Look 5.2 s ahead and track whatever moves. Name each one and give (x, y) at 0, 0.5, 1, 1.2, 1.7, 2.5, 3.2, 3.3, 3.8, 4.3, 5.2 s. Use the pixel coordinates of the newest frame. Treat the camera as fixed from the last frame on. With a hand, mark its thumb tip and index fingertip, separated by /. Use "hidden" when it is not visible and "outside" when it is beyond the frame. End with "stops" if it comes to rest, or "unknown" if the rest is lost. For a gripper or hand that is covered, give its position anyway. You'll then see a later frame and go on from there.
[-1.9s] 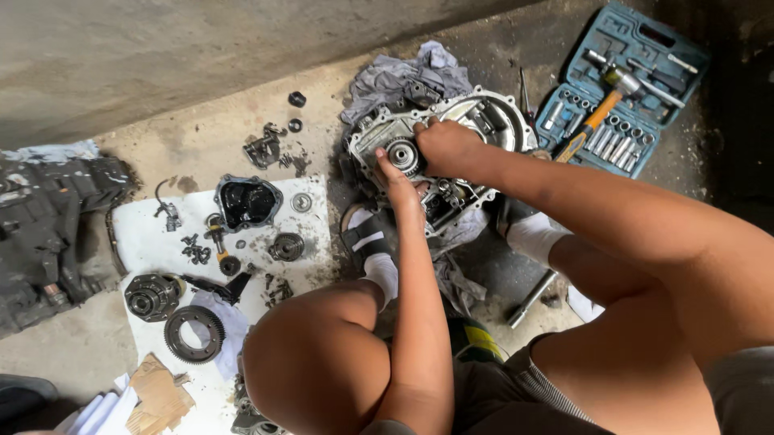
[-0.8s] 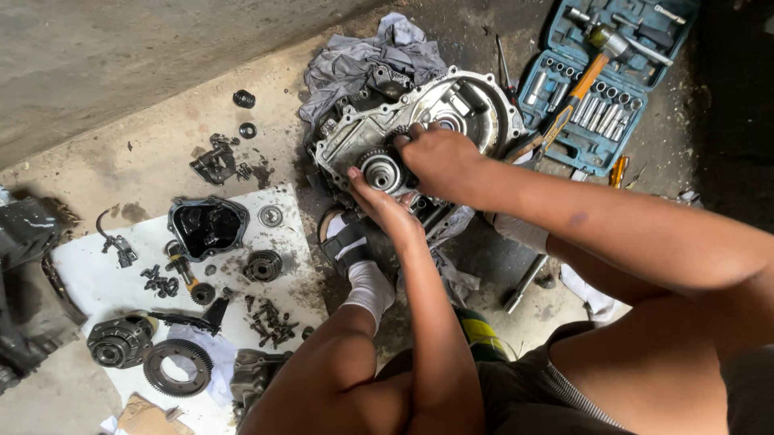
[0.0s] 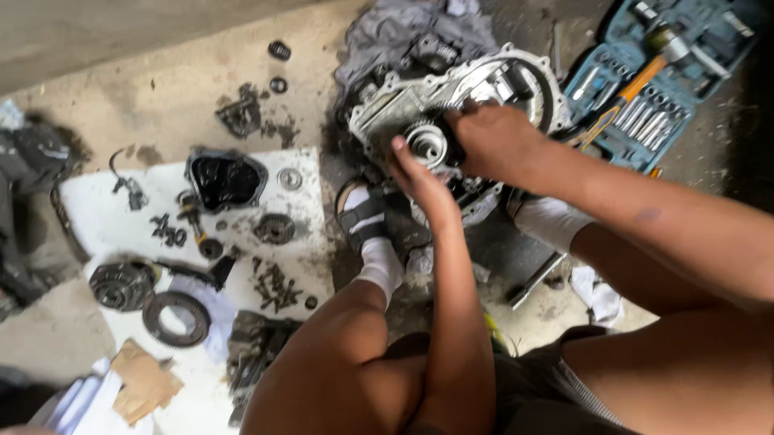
steel gear shaft cluster with shift forks: (438, 140) (432, 140) (425, 129) (417, 128) (417, 141) (390, 145) (420, 137) (424, 136) (439, 130) (442, 128) (440, 144)
left hand: (397, 144)/(398, 138) (392, 145)/(383, 145) (387, 128)/(379, 117) (370, 122)/(372, 125) (362, 123)/(398, 117) (330, 145)/(356, 134) (421, 143)/(386, 119) (426, 145)/(390, 119) (403, 159)/(390, 146) (387, 133)/(411, 121) (393, 141)/(407, 136)
right hand: (467, 160)/(453, 115) (467, 157)/(450, 113) (450, 147)/(450, 118) (436, 140)/(437, 110) (431, 117)/(470, 98) (417, 126)/(445, 111) (432, 122)/(462, 116) (434, 120)/(465, 117) (438, 107)/(468, 98) (440, 113)/(470, 93) (449, 130)/(475, 127)

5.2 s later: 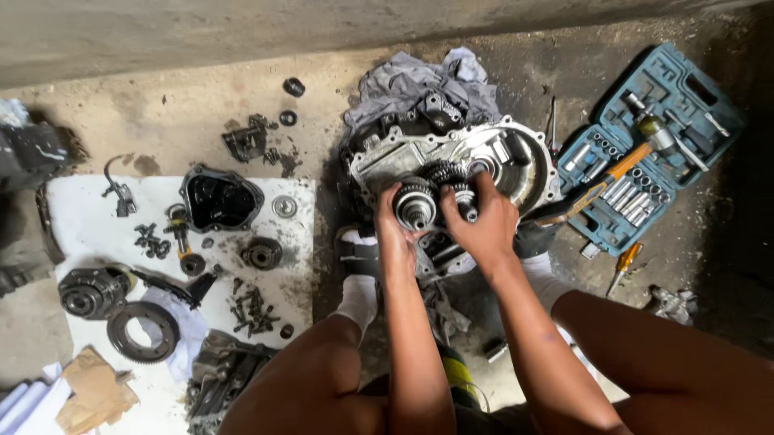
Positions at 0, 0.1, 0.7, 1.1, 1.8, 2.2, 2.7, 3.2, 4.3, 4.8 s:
steel gear shaft cluster with shift forks: (435, 198) (437, 198) (440, 195) (436, 196) (443, 191) (453, 185) (456, 182) (445, 185) (448, 201) (452, 185)
left hand: (391, 187)/(405, 184) (392, 187)/(407, 183) (392, 185)/(408, 179) (388, 186)/(405, 179) (394, 186)/(410, 179) (399, 180)/(414, 171) (402, 179)/(419, 168) (390, 170)/(414, 163) (391, 170)/(410, 156) (386, 165)/(411, 157)
right hand: (446, 189)/(471, 188) (447, 185)/(470, 184) (452, 186)/(476, 182) (449, 186)/(474, 182) (451, 180)/(476, 175) (462, 176)/(485, 166) (467, 172)/(488, 154) (452, 174)/(478, 161) (481, 237)/(474, 232) (465, 221)/(464, 229)

